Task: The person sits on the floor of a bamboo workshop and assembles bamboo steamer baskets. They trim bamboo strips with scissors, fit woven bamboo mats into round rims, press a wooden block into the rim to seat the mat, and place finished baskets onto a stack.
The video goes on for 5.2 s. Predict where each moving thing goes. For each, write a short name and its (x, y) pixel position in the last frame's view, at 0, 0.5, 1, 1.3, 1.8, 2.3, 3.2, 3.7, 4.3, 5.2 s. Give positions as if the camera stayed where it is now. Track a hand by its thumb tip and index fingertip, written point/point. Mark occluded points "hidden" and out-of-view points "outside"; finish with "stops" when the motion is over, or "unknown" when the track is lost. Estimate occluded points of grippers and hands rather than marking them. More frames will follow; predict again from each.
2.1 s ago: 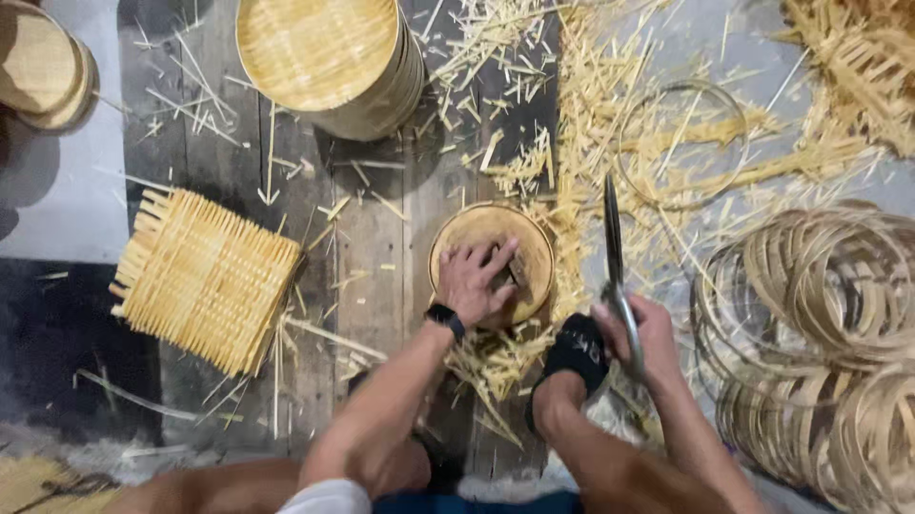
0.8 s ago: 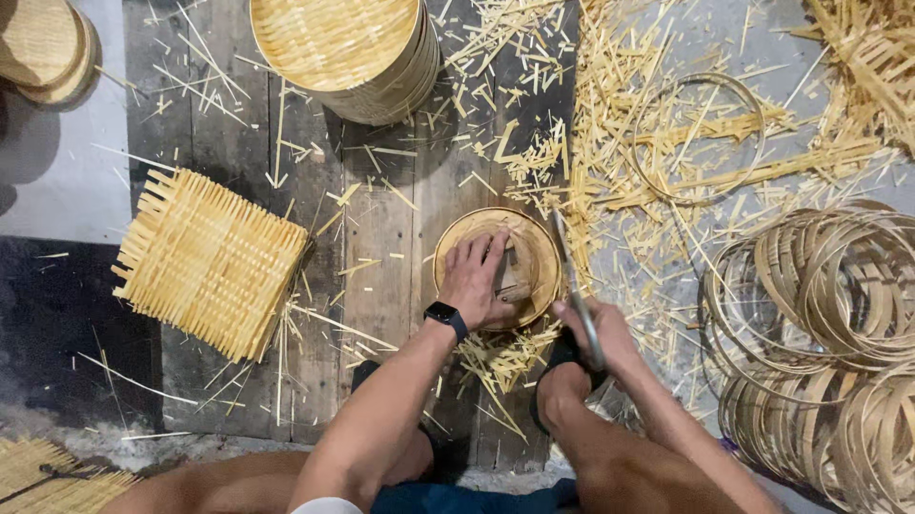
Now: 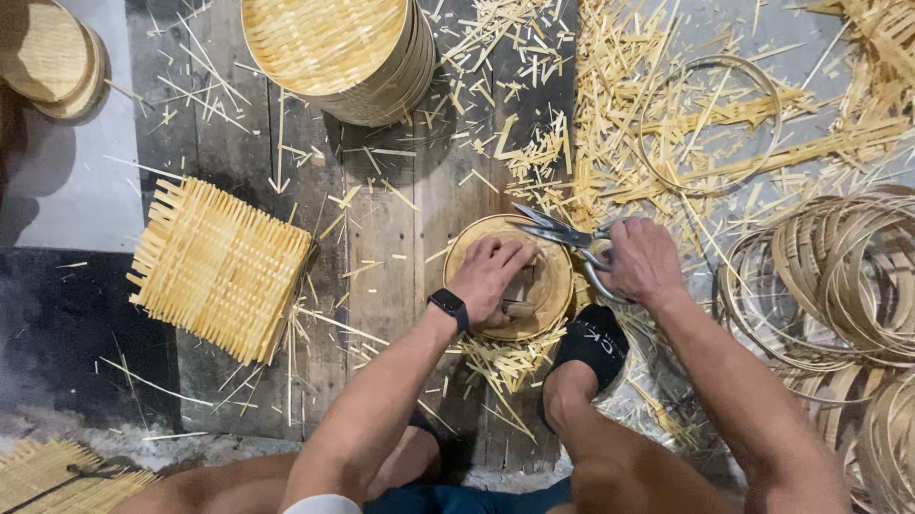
large metal scissors: (579, 243) (644, 250) (654, 263) (647, 260) (635, 282) (607, 289) (588, 250) (582, 246) (610, 243) (652, 238)
round wooden press block with handle: (509, 277) (511, 277) (506, 288) (487, 282) (497, 272) (502, 269) (506, 268) (507, 273) (505, 276) (507, 297)
round woven bamboo basket: (509, 278) (511, 280) (505, 287) (489, 281) (497, 273) (502, 271) (506, 269) (507, 274) (504, 277) (508, 294)
left hand: (504, 319)/(533, 248) (527, 320)/(501, 214) (538, 252)/(523, 209) (437, 239)/(430, 237) (525, 311)/(518, 242) (541, 295)/(509, 230) (542, 297)/(514, 227) (527, 315)/(533, 248) (502, 321)/(541, 262) (508, 235)/(501, 228)
right hand: (604, 263)/(622, 240) (631, 273)/(664, 264) (569, 302)/(570, 294) (651, 292)/(681, 270) (610, 314)/(629, 318) (574, 312)/(597, 325) (596, 274)/(625, 251) (598, 267)/(620, 247) (621, 262)/(646, 254) (561, 285)/(566, 285)

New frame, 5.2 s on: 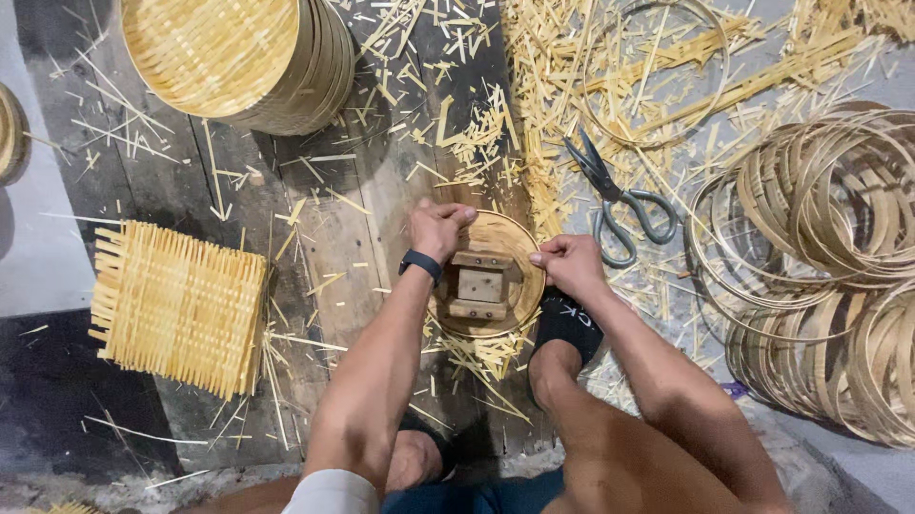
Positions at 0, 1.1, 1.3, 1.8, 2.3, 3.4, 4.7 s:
round wooden press block with handle: (482, 277) (475, 247) (481, 254) (484, 252) (484, 246) (480, 272) (637, 231)
round woven bamboo basket: (482, 274) (474, 251) (479, 256) (482, 253) (482, 249) (483, 271) (436, 210)
left hand: (471, 214)/(463, 208) (435, 277)/(440, 274) (460, 306)/(460, 292) (465, 302)/(463, 290) (467, 297)/(463, 286) (413, 241)/(436, 261) (432, 271)/(444, 261)
right hand: (534, 255)/(540, 254) (539, 267)/(538, 275) (537, 270)/(539, 272) (586, 243)/(576, 248) (534, 268)/(542, 274) (466, 320)/(451, 251) (639, 255)/(692, 201)

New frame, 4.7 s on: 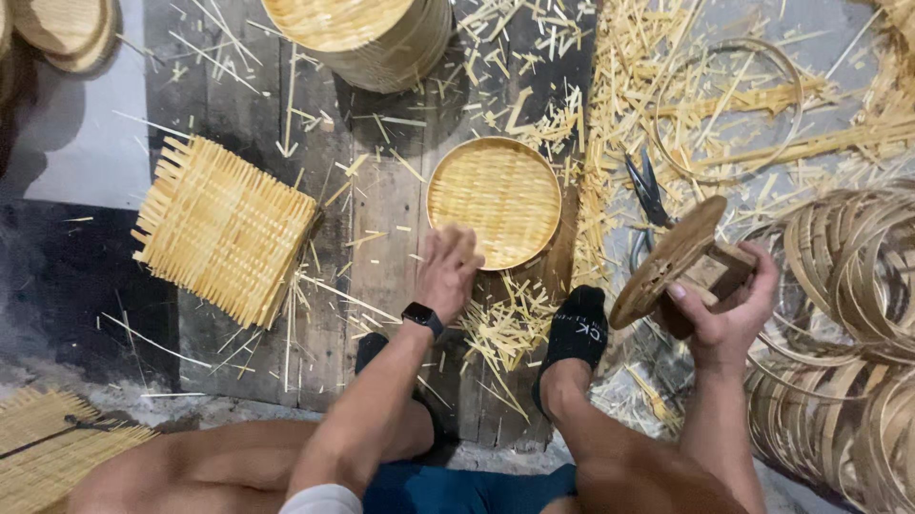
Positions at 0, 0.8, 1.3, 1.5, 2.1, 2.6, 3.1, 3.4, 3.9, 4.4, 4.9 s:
round wooden press block with handle: (683, 267) (670, 278) (649, 269) (614, 270) (515, 222) (510, 208) hidden hidden hidden hidden hidden
round woven bamboo basket: (493, 203) outside outside outside stops
woven bamboo mat: (226, 228) (226, 228) (226, 228) (226, 228) (226, 228) (219, 216) (495, 227) (506, 222) (498, 229) (500, 221) (500, 221)
thin bamboo rim hoop: (729, 110) (729, 110) (729, 110) (729, 110) (729, 110) (729, 110) (729, 110) (729, 110) (729, 110) (732, 128) (610, 232)
left hand: (468, 263)/(482, 255) (350, 33)/(368, 14) (356, 42)/(374, 20) (399, 65)/(384, 17) (396, 201)/(367, 167) (258, 247)/(248, 230) (487, 316)/(504, 286) (458, 254)/(426, 218) (429, 236)/(421, 223) (395, 214)/(354, 192) (534, 196)/(545, 168)
right hand: (682, 288)/(743, 250) (666, 293)/(727, 250) (644, 288)/(708, 237) (649, 286)/(653, 231) (571, 246)/(561, 246) (561, 253)/(548, 266) (593, 224)/(582, 228) (568, 239)/(572, 232) (561, 249)/(565, 240) (689, 184)/(688, 183) (720, 171)/(689, 152)

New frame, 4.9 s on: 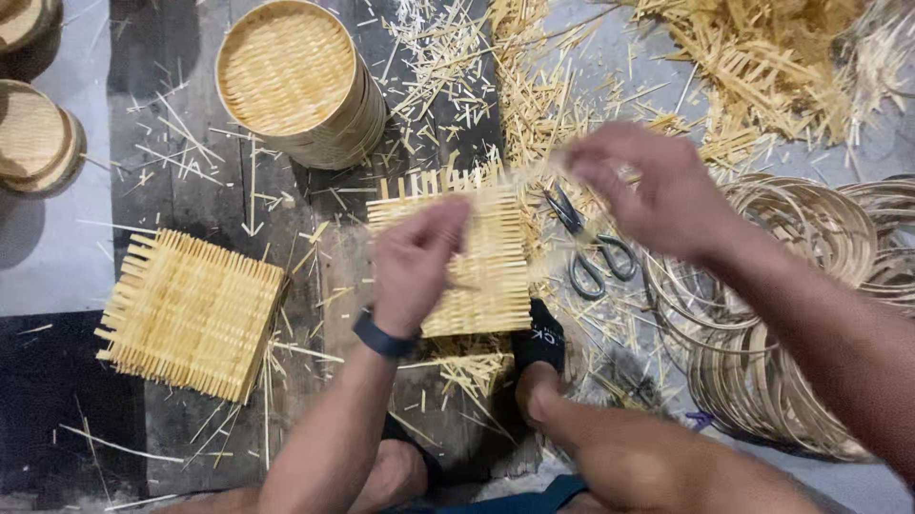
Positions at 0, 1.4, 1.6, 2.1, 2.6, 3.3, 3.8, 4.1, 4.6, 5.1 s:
woven bamboo mat: (457, 257) (457, 257) (457, 257) (457, 257) (457, 257) (461, 241) (470, 239) (450, 259) (457, 264) (451, 268)
thin bamboo rim hoop: (515, 221) (450, 260) (450, 258) (453, 259) (455, 256) (456, 257) (457, 254) (451, 258) (458, 266) (450, 266)
left hand: (461, 212)/(467, 193) (396, 269)/(387, 264) (395, 267)/(386, 263) (400, 267)/(392, 264) (402, 268)/(396, 265) (444, 207)/(444, 204) (446, 200)/(446, 200) (443, 200)/(447, 206) (450, 200)/(440, 224) (418, 195)/(406, 182)
right hand: (575, 170)/(557, 163) (513, 246)/(520, 237) (512, 243)/(517, 235) (513, 238)/(520, 232) (515, 235)/(521, 231) (429, 336)/(423, 280) (435, 319)/(429, 287) (461, 215)/(457, 200) (483, 200)/(490, 221) (432, 198)/(440, 207)

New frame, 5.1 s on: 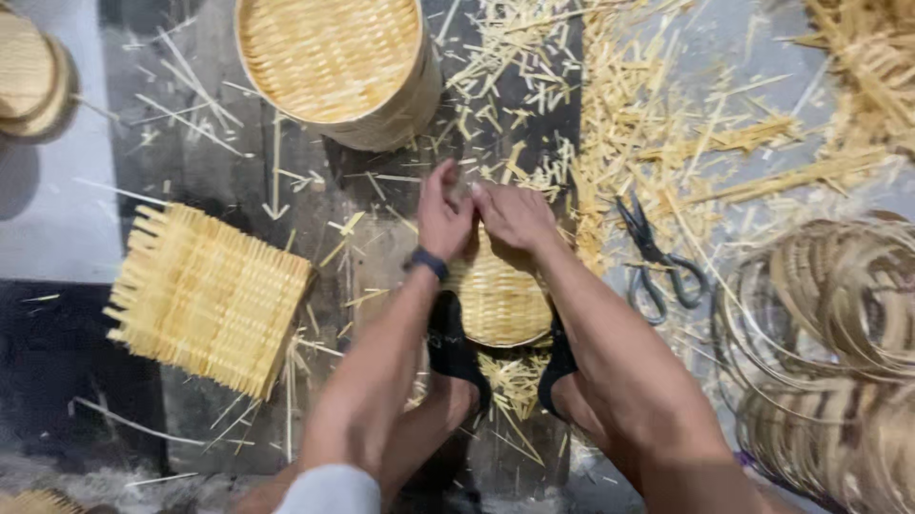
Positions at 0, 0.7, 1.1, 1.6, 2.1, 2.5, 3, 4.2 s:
large metal scissors: (653, 256) (653, 256) (653, 256) (634, 244) (658, 289) (592, 327) (601, 290) (558, 252)
round wooden press block with handle: hidden hidden (542, 250) (488, 272) (505, 276) (506, 278) (514, 282) (509, 303)
woven bamboo mat: (500, 283) (502, 270) (545, 239) (491, 272) (506, 277) (507, 280) (516, 283) (505, 303)
thin bamboo rim hoop: (499, 280) (502, 276) (543, 239) (487, 271) (503, 276) (504, 279) (513, 283) (503, 303)
left hand: (468, 188)/(454, 169) (438, 206)/(415, 197) (511, 256)/(504, 224) (518, 320)/(470, 257) (526, 306)/(536, 259) (530, 306)/(497, 243) (543, 308)/(506, 240) (535, 334)/(531, 273)
right hand: (484, 191)/(489, 198) (552, 163)/(559, 156) (758, 305)/(768, 296) (634, 288)/(656, 262) (630, 308)/(641, 323) (567, 320)/(573, 335) (595, 312)/(631, 288) (584, 271)/(609, 254)

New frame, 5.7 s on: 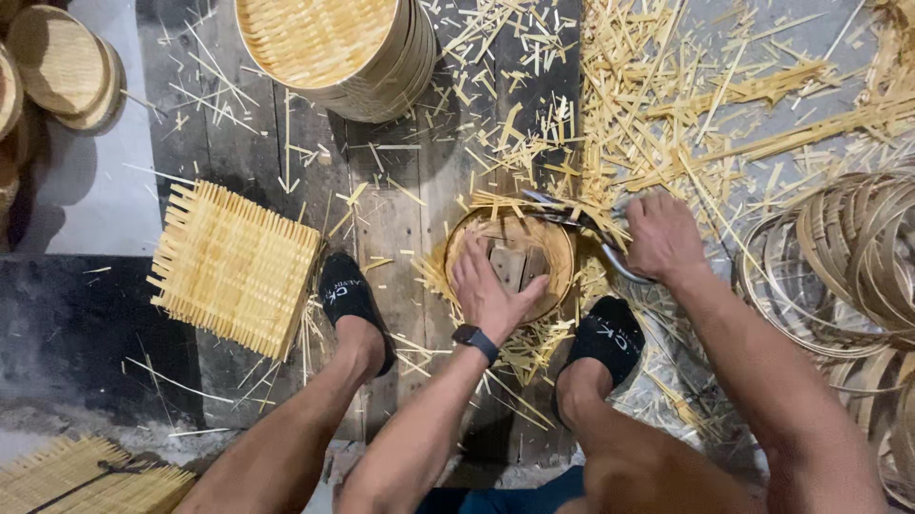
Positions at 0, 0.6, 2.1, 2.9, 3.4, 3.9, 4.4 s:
large metal scissors: (583, 218) (575, 224) (583, 217) (575, 221) (587, 230) (568, 225) (650, 242)
left hand: (541, 277)/(466, 225) (525, 310)/(509, 223) (508, 296)/(532, 231) (536, 304)/(540, 236) (517, 314)/(543, 262) (527, 308)/(544, 279) (507, 234)/(501, 214)
right hand: (622, 235)/(634, 208) (620, 233)/(631, 218) (605, 238)/(629, 208) (599, 244)/(616, 212) (623, 236)/(632, 224) (597, 238)/(616, 226) (633, 264)/(646, 265)

